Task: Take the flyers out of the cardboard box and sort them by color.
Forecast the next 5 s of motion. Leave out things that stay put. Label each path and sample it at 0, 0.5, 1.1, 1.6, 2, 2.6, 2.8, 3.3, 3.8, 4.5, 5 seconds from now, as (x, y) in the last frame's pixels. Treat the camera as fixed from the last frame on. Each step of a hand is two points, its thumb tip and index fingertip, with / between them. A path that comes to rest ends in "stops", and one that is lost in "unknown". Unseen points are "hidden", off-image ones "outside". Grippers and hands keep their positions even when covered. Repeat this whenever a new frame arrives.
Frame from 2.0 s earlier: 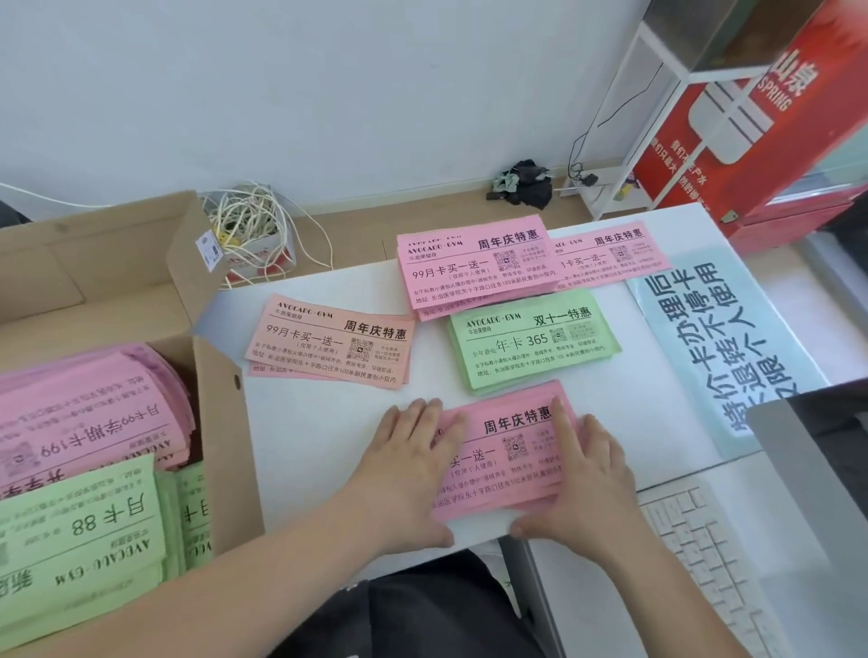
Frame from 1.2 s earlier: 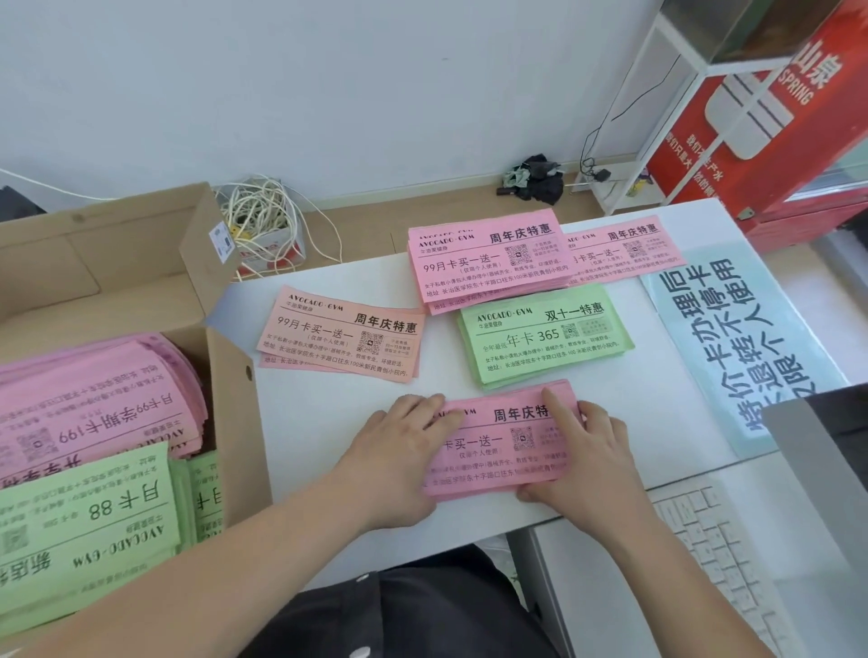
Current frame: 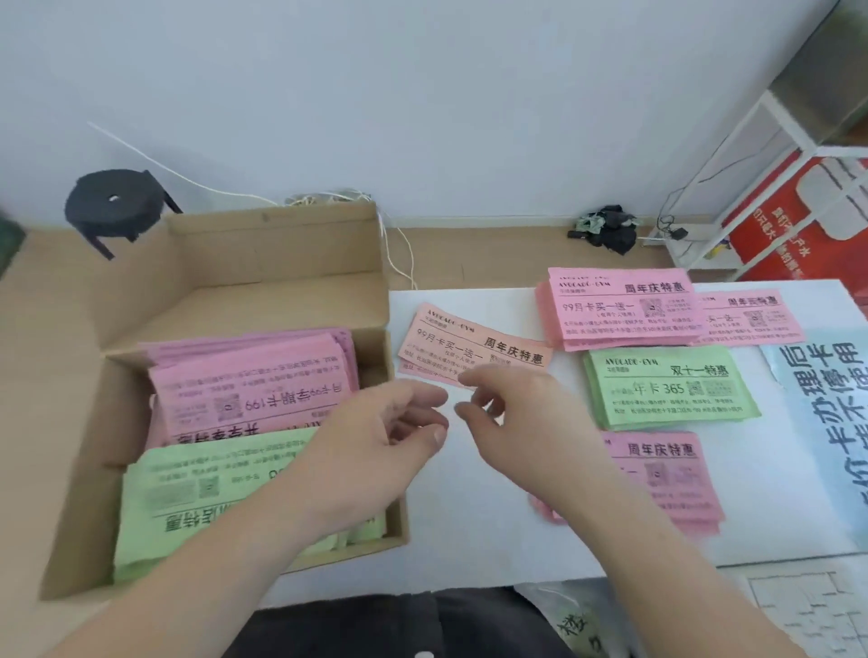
bunch of pink back-to-school flyers: (255, 387) (271, 390) (243, 361) (269, 376) (269, 372) (329, 331) (319, 352) (290, 395) (293, 386) (324, 359) (298, 366)
left hand: (436, 428)/(449, 398) (177, 409)/(163, 359) (149, 424)/(139, 371) (213, 384)/(222, 321) (150, 337)/(142, 313) (110, 359)/(144, 349) (120, 369)/(150, 355) (116, 332)/(165, 358) (164, 379)/(145, 362) (149, 352)/(180, 340) (98, 358)/(122, 344)
right hand: (459, 403)/(456, 377) (317, 393)/(309, 374) (306, 368)/(253, 357) (301, 328)/(236, 334) (242, 314)/(279, 249) (359, 293)/(357, 273) (342, 292)/(335, 260) (245, 339)/(212, 326) (275, 369)/(247, 349) (330, 333)/(307, 295) (313, 323)/(284, 293)

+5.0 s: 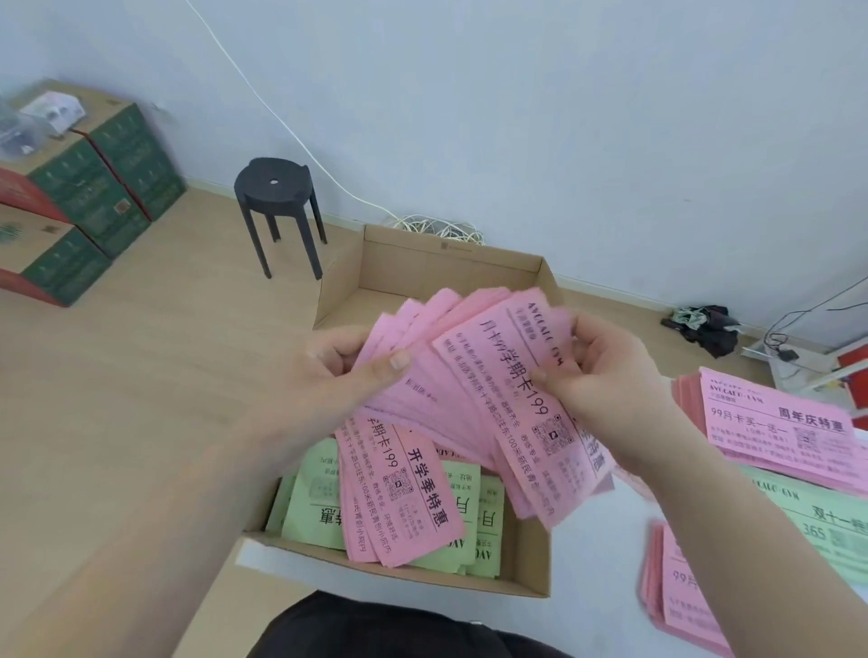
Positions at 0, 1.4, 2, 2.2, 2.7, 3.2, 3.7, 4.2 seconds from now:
bunch of pink back-to-school flyers: (495, 400) (406, 472) (413, 446) (413, 439) (384, 470) (395, 478) (387, 463) (410, 480)
left hand: (411, 360)/(421, 351) (347, 490)/(356, 464) (351, 465)/(354, 431) (338, 424)/(351, 405) (342, 397)/(364, 403) (317, 441)/(341, 439) (345, 470)/(340, 433) (347, 476)/(350, 451)
right hand: (536, 371)/(526, 339) (480, 501)/(459, 480) (474, 465)/(469, 446) (481, 459)/(468, 447) (417, 431)/(427, 425) (411, 411)/(403, 371) (388, 479)/(401, 463) (469, 494)/(472, 482)

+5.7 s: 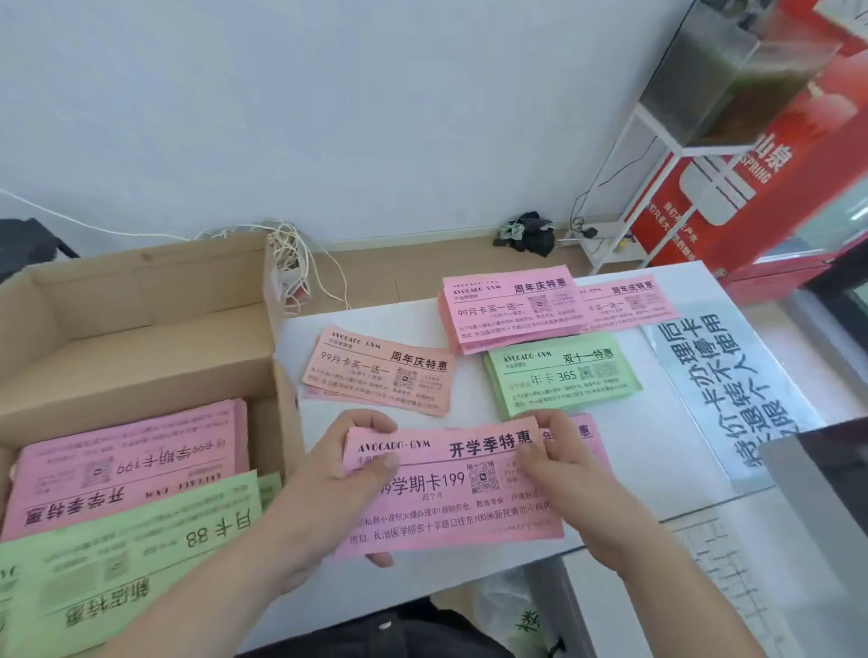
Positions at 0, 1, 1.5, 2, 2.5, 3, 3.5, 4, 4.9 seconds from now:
bunch of pink back-to-school flyers: (452, 484) (529, 467) (543, 459) stops
bunch of green flyers: (122, 563) (122, 563) (136, 558) (119, 579) (113, 576) (117, 569) (124, 568) (137, 566) (95, 585)
left hand: (394, 456)/(395, 427) (473, 477)/(462, 452) (108, 579)/(103, 512) (56, 609)/(70, 542) (22, 597)/(27, 593) (17, 647)/(30, 630) (59, 604)/(76, 535) (76, 619)/(91, 552) (0, 640)/(14, 628)
right hand: (520, 448)/(512, 423) (580, 445)/(601, 420) (197, 490)/(187, 459) (182, 553)/(172, 511) (195, 553)/(183, 527) (194, 593)/(180, 503) (162, 583)/(166, 501) (172, 580)/(182, 517) (163, 592)/(131, 534)

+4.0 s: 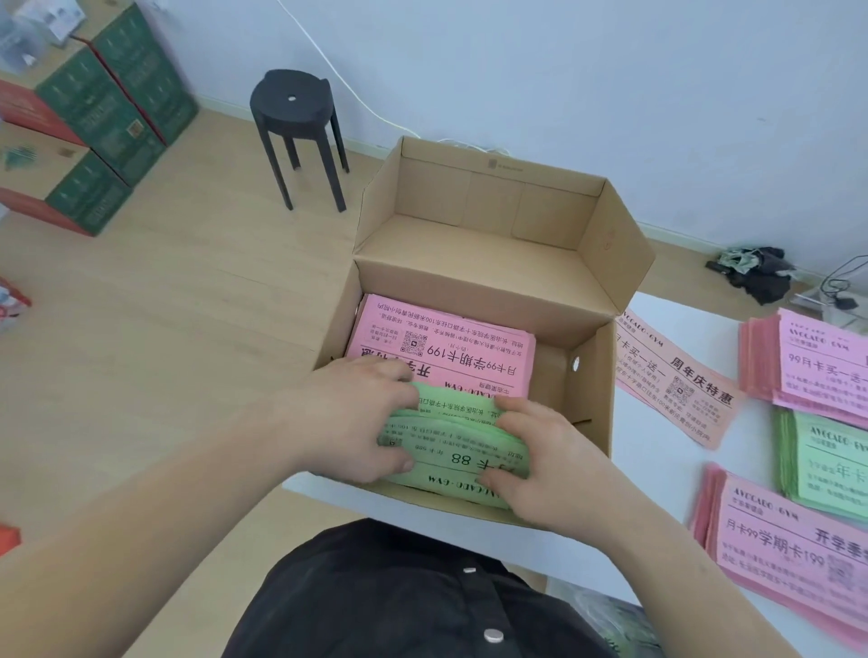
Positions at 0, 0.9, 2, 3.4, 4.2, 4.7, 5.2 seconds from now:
bunch of green flyers: (445, 441) (447, 449) (499, 373) (532, 399) (523, 371) (541, 368) (542, 363)
left hand: (416, 463)/(415, 410) (400, 458)/(395, 449) (424, 360)/(443, 332) (404, 357)/(395, 318) (474, 334)/(487, 328) (484, 321)/(494, 301) (489, 326)/(504, 316)
right hand: (479, 472)/(482, 419) (493, 485)/(492, 426) (528, 382)/(528, 352) (571, 387)/(557, 357) (577, 377)/(561, 340) (597, 367)/(583, 337) (594, 363)/(584, 324)

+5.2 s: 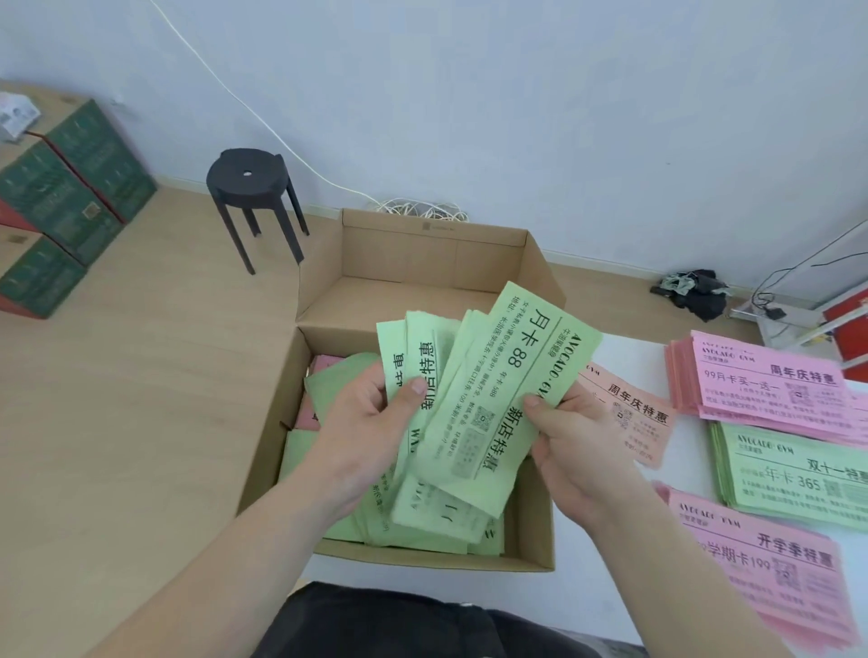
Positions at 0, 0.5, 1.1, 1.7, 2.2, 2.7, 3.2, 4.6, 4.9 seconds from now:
bunch of green flyers: (486, 404) (454, 374) (536, 369) (499, 406) (438, 432) (501, 448) (573, 420) (499, 428) (405, 420)
left hand: (422, 377)/(436, 367) (406, 376)/(412, 360) (377, 403)/(360, 376) (366, 390)/(383, 384) (432, 397)/(429, 390) (448, 379)/(403, 392) (387, 347)/(393, 355) (454, 423)/(442, 301) (367, 428)/(352, 356)
right hand: (523, 400)/(509, 366) (523, 409)/(503, 372) (566, 370)/(551, 359) (531, 382)/(521, 379) (493, 409)/(482, 415) (524, 415)/(527, 411) (607, 403)/(596, 396) (541, 414)/(524, 414) (470, 409)/(448, 410)

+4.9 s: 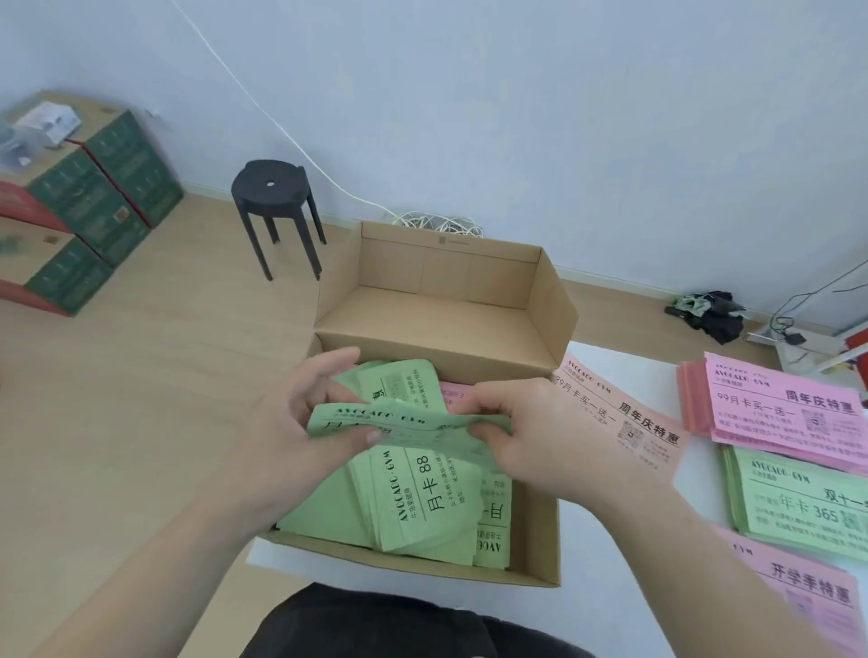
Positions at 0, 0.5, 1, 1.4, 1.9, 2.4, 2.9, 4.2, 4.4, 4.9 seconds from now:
bunch of green flyers: (414, 429) (408, 417) (477, 404) (508, 405) (525, 404) (452, 438) (462, 438) (532, 441) (576, 427) (590, 433)
left hand: (377, 435)/(365, 364) (379, 427)/(386, 385) (439, 455)/(367, 429) (424, 446)/(402, 426) (364, 430)/(387, 433) (403, 426)/(399, 391) (371, 423)/(400, 407) (364, 361)/(359, 360) (400, 381)/(376, 365) (357, 449)/(368, 455)
right hand: (478, 420)/(456, 421) (446, 423)/(457, 432) (492, 391)/(493, 392) (517, 388)/(514, 387) (536, 392)/(526, 387) (502, 433)/(478, 429) (501, 437)/(487, 436) (552, 423)/(536, 405) (591, 400)/(575, 368) (606, 412)/(599, 391)

